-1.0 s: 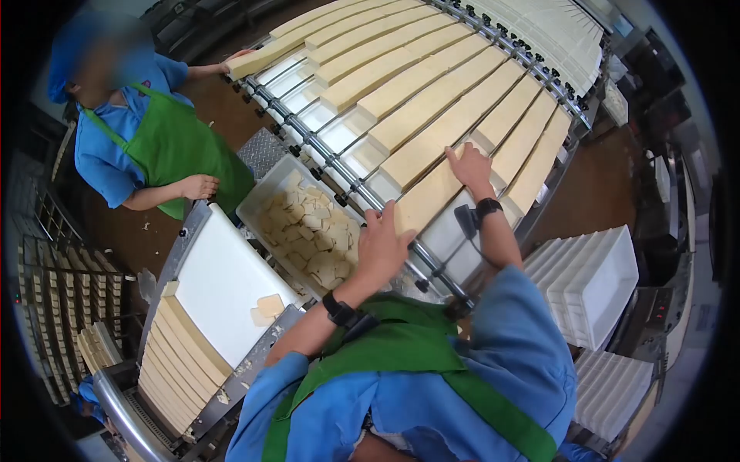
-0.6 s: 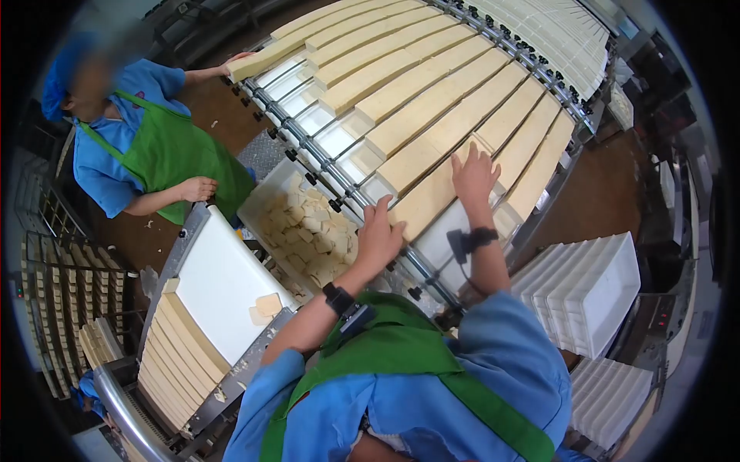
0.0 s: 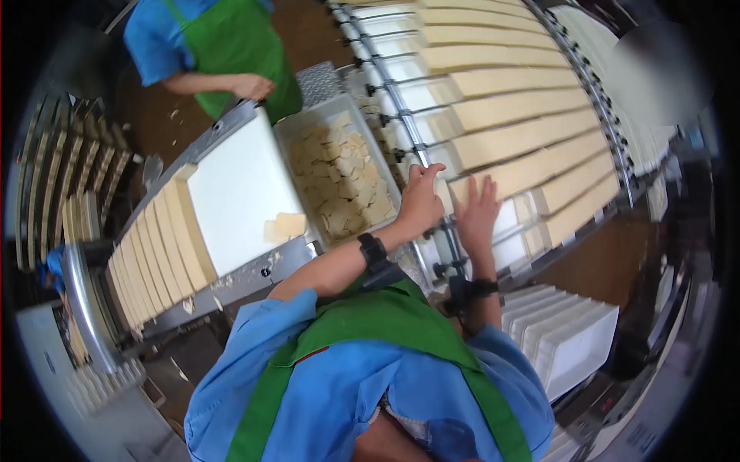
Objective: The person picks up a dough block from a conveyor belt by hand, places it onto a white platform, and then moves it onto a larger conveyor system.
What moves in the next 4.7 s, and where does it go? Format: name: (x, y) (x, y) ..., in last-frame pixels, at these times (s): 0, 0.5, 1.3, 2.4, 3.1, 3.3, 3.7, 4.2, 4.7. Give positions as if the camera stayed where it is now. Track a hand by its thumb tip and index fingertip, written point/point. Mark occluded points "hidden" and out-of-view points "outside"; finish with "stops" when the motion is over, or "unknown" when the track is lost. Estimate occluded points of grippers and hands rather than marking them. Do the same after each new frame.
long pale dough block: (188, 232) (188, 232) (189, 231) (401, 209) (483, 240) (489, 239) (509, 230) (516, 234) (525, 227)
left hand: (434, 197)/(441, 166) (213, 262)/(191, 270) (211, 265)/(189, 269) (338, 242)/(333, 205) (451, 271)/(454, 233) (458, 269)/(461, 231) (477, 246)/(478, 216) (449, 245)/(469, 218) (331, 230)/(316, 204)
right hand: (458, 203)/(474, 177) (289, 181)/(283, 156) (177, 194)/(179, 177) (473, 187)/(491, 185) (518, 196)/(530, 203) (521, 197)/(537, 198) (526, 208)/(544, 204) (467, 251)/(477, 226) (466, 250)/(464, 224)

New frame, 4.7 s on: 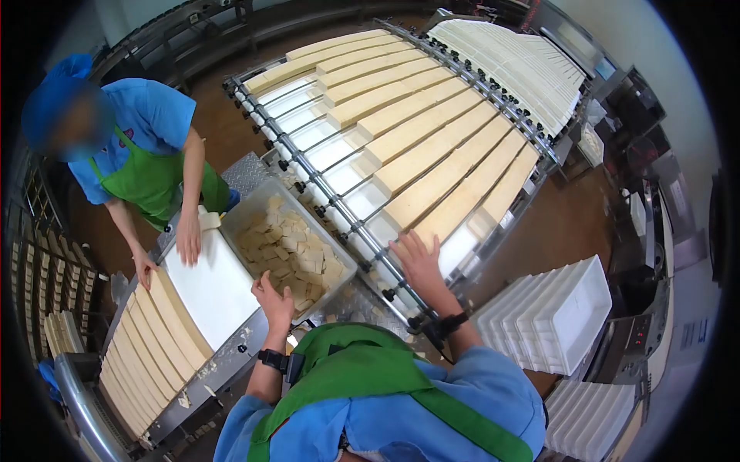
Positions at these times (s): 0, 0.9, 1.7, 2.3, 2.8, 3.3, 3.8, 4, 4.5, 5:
long pale dough block: (180, 314) (180, 314) (183, 311) (207, 290) (214, 292) (358, 256) (442, 272) (444, 269) (451, 259) (460, 251)
left hand: (285, 290)/(266, 271) (186, 361)/(178, 370) (197, 344)/(178, 354) (203, 340)/(178, 334) (209, 333)/(185, 326) (310, 300)/(297, 265) (420, 313)/(412, 281) (422, 306)/(413, 277) (429, 295)/(417, 272) (433, 283)/(427, 260)
right hand: (405, 265)/(391, 242) (169, 314)/(154, 305) (153, 293)/(146, 278) (182, 261)/(187, 240) (198, 253)/(206, 240) (411, 216)/(423, 211) (470, 219)/(474, 225) (484, 214)/(487, 213) (490, 208)/(491, 205) (496, 225)/(501, 220)

